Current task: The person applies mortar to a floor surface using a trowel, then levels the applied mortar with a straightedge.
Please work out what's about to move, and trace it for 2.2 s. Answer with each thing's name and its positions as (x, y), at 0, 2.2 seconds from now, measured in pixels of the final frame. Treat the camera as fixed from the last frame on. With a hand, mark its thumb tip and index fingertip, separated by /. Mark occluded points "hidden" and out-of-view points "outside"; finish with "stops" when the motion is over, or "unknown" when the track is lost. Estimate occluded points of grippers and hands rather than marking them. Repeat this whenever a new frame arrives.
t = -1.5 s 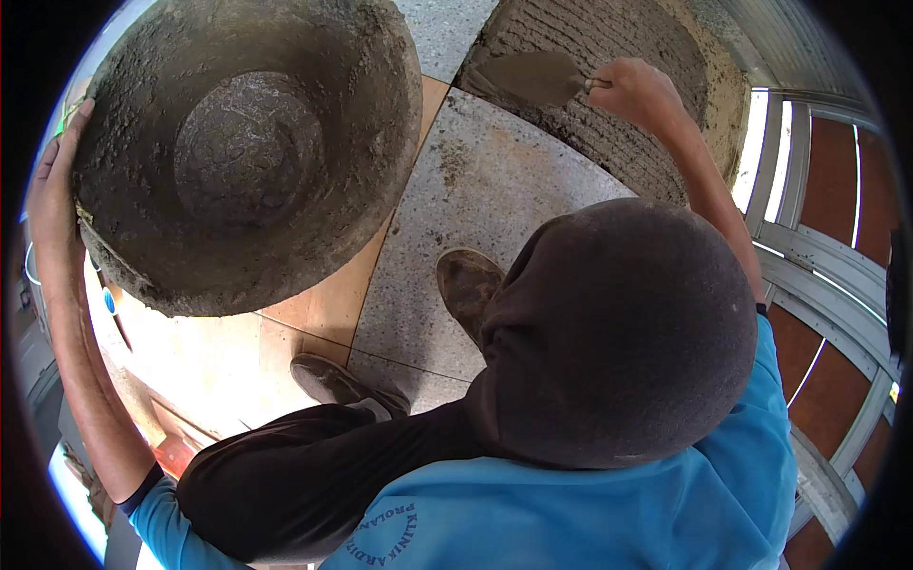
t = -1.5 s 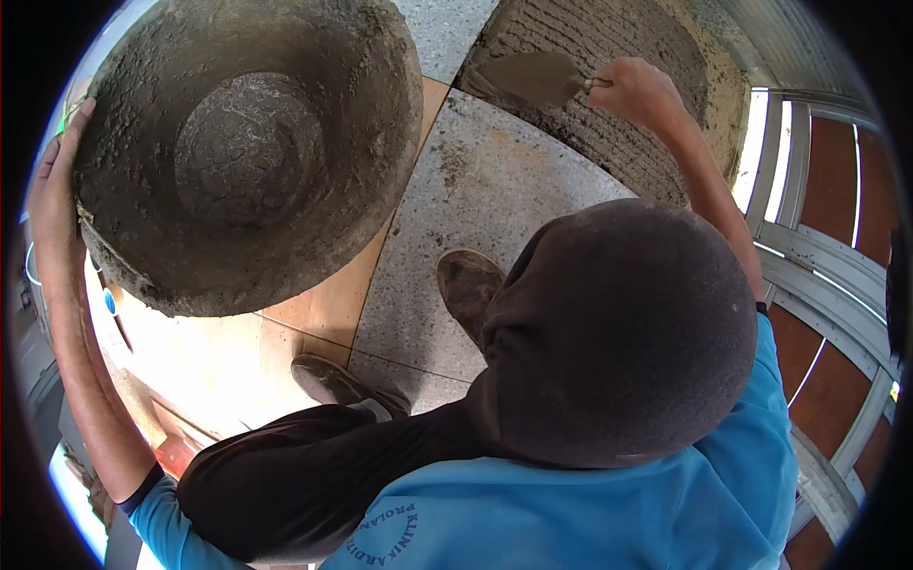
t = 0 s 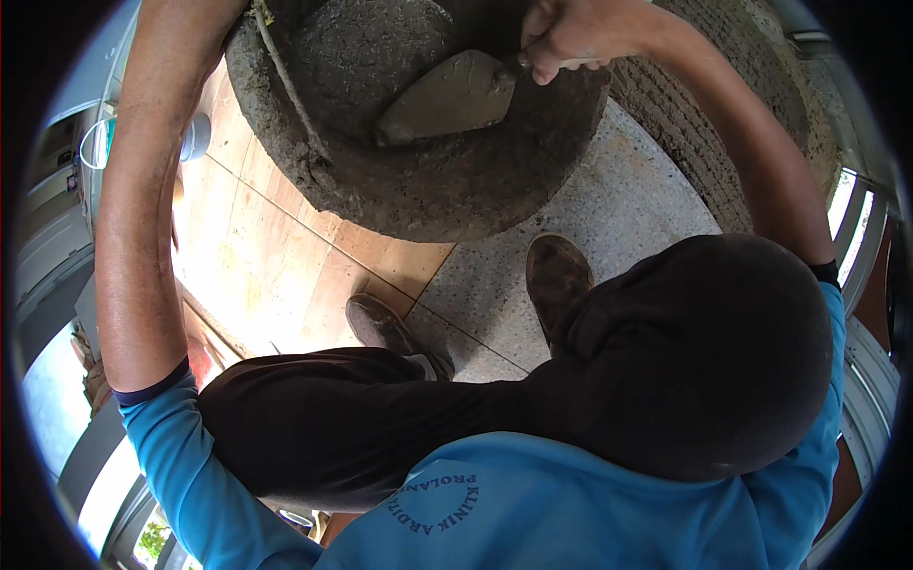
pointed masonry trowel: (464, 93) (673, 95)
right hand: (549, 73)/(558, 71) (728, 131)/(737, 137)

